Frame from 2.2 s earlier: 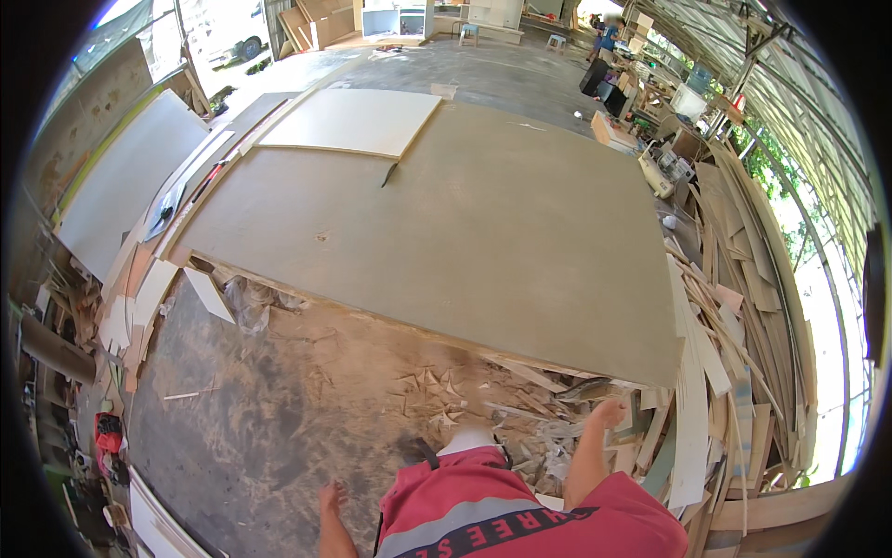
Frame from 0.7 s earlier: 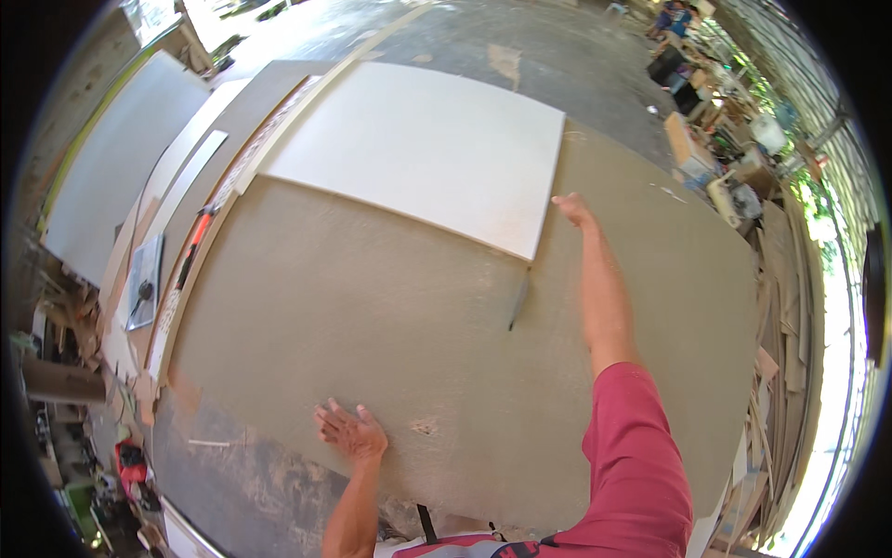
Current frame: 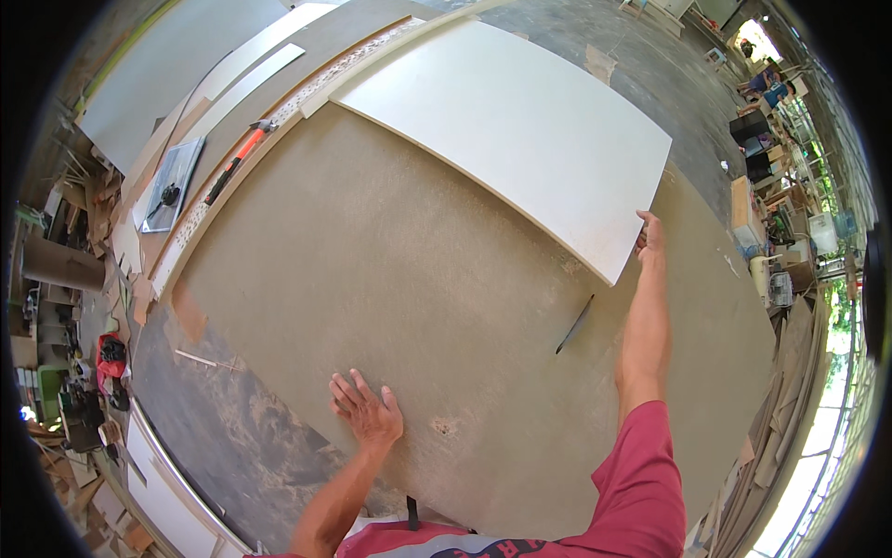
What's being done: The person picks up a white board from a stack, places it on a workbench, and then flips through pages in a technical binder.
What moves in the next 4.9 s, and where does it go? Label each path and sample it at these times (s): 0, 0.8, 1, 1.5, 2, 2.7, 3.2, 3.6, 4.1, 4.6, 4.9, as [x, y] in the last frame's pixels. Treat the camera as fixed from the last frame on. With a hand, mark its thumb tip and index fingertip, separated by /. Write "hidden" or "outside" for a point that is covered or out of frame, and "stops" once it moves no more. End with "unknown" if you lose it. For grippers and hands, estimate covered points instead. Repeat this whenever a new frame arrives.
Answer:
white rectangular laminated board: [519, 137] [473, 329] [450, 354] [361, 521] outside outside outside outside outside outside [158, 553]
left hand: [384, 394]/[352, 374] [352, 372]/[338, 352] [273, 381]/[315, 357] [232, 532]/[248, 520] outside/[269, 553] outside outside outside outside outside outside
right hand: [635, 210]/[628, 214] [485, 406]/[543, 378] [404, 520]/[484, 478] outside outside outside outside outside outside outside [141, 544]/[142, 541]

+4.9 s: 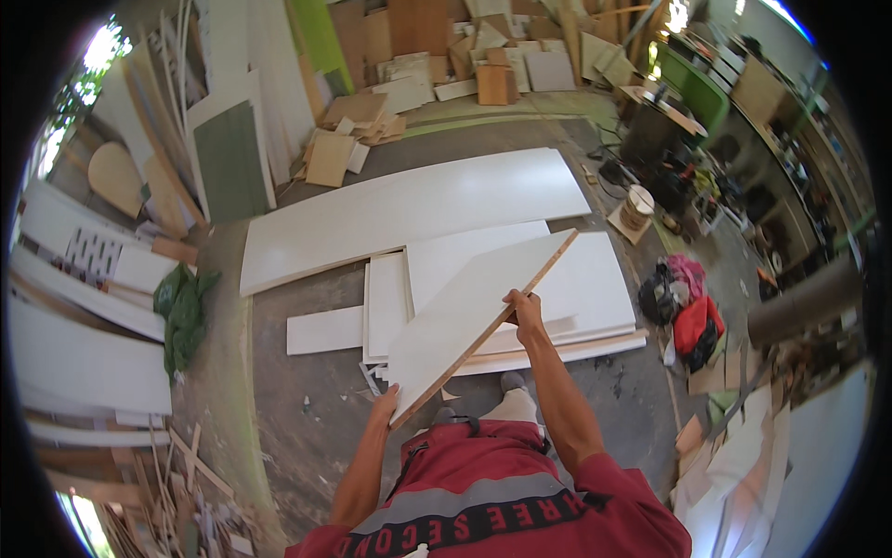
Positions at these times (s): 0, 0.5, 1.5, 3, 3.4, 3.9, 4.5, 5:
white rectangular laminated board: [467, 314] [501, 287] [483, 251] hidden hidden hidden hidden hidden
left hand: [397, 383]/[395, 399] [463, 355]/[461, 374] [377, 460]/[391, 463] outside outside [698, 497]/[698, 488] [654, 507]/[651, 502] outside
right hand: [507, 295]/[509, 295] [553, 256]/[550, 260] [528, 229]/[518, 218] outside outside outside outside unknown

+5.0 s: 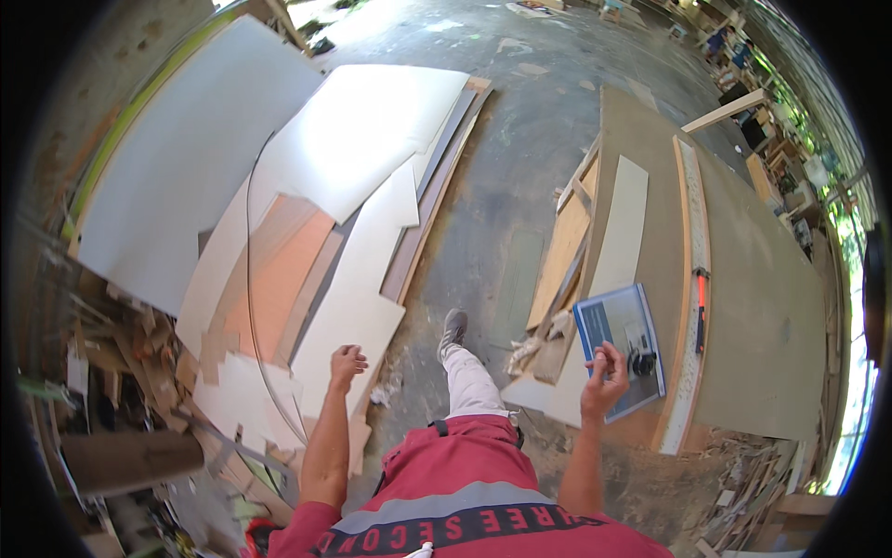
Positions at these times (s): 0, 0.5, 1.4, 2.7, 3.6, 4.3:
long narrow white wooden plank: [722, 112] [722, 112] [716, 129] [626, 152] [625, 282] outside
left hand: [357, 348]/[359, 349] [412, 181]/[411, 187] [743, 126]/[753, 117] [620, 163]/[664, 173] [699, 186]/[699, 207] outside
right hand: [601, 355]/[602, 346] [567, 210]/[570, 205] [588, 203]/[597, 217] [618, 151]/[631, 174] [539, 403]/[554, 397] outside

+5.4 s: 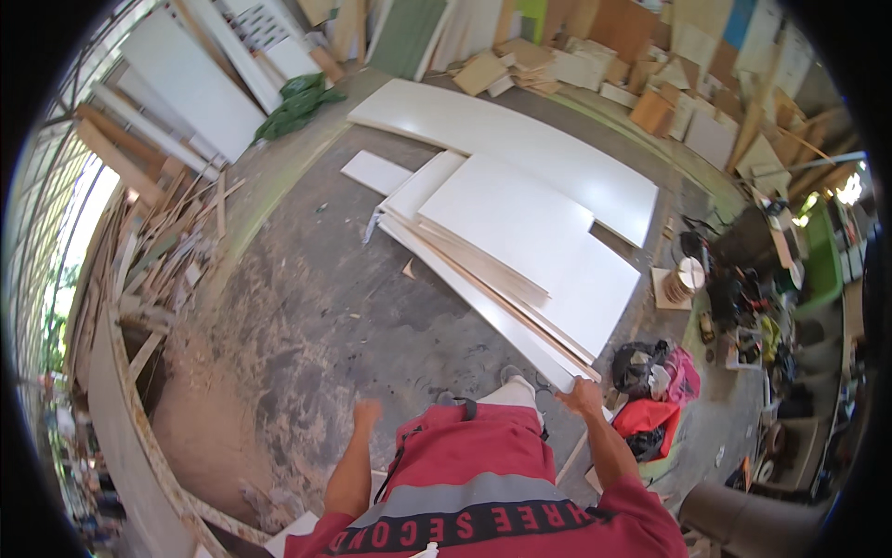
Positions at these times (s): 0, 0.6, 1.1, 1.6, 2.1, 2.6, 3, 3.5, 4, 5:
long narrow white wooden plank: [467, 293] [480, 275] [486, 285] [480, 283] [438, 275] [438, 275] [438, 275] hidden hidden hidden
left hand: [378, 402]/[380, 406] [438, 482]/[435, 478] [434, 463]/[433, 462] [440, 471]/[440, 471] [431, 483]/[433, 483] [407, 520]/[412, 517] [365, 544]/[371, 539] outside outside outside
right hand: [555, 396]/[577, 387] [575, 362]/[589, 350] [567, 360]/[583, 352] [564, 360]/[571, 349] [531, 363]/[539, 360] [362, 375]/[364, 374] [328, 399]/[333, 396] [233, 470]/[234, 467] outside outside

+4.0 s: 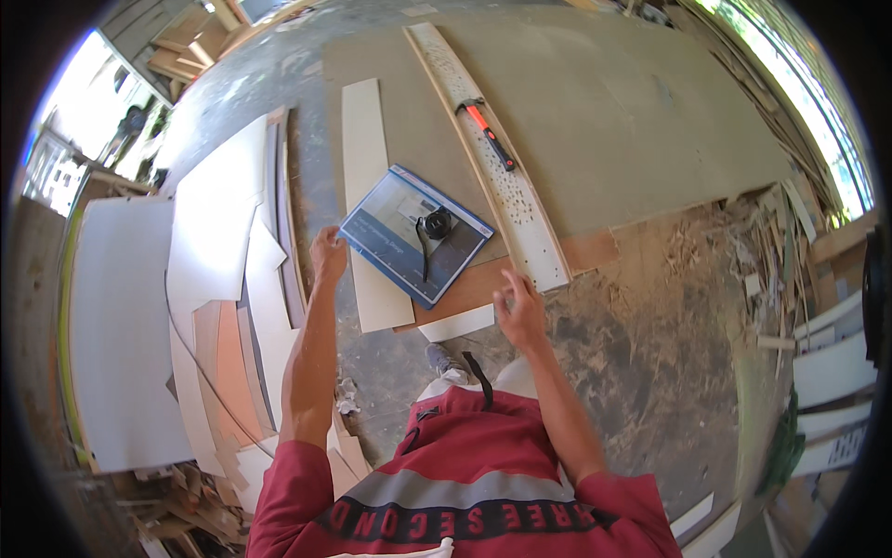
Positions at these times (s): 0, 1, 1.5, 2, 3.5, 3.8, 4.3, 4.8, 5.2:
blue binder of technical drawings: [415, 234] [408, 274] [396, 270] [405, 273] [415, 278] stops
black tape measure: [438, 223] [461, 176] [444, 181] hidden hidden hidden hidden hidden hidden
left hand: [342, 239]/[335, 229] [375, 337]/[369, 338] [355, 309]/[361, 308] [324, 212]/[324, 203] [352, 262]/[349, 255] [342, 227]/[337, 223] [331, 224]/[303, 211] [394, 340]/[389, 307] [383, 326]/[377, 303]
right hand: [499, 296]/[505, 275] [449, 171]/[471, 174] [498, 242]/[503, 238] [463, 291]/[478, 250] [492, 195]/[487, 196] [466, 260]/[489, 239] [467, 296]/[502, 271] [492, 263]/[506, 264] [485, 223]/[492, 239]

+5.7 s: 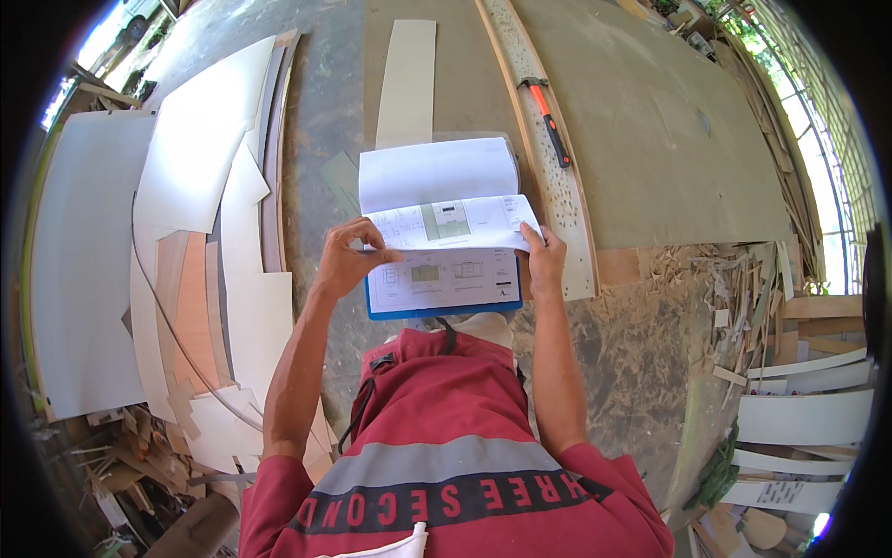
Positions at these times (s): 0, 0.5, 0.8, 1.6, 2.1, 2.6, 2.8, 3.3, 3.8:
left hand: [392, 249]/[384, 242] [372, 194]/[359, 186] [368, 193]/[358, 185] [412, 268]/[412, 249] [385, 157]/[385, 149] [374, 186]/[365, 155] [394, 257]/[389, 212] [373, 229]/[370, 217] [366, 180]/[348, 164]
right hand: [526, 222]/[521, 235] [516, 272]/[526, 280] [522, 270]/[531, 276] [532, 213]/[527, 224] [499, 285]/[524, 277] [519, 270]/[527, 275] [526, 251]/[534, 264] [547, 202]/[521, 204] [507, 283]/[528, 271]

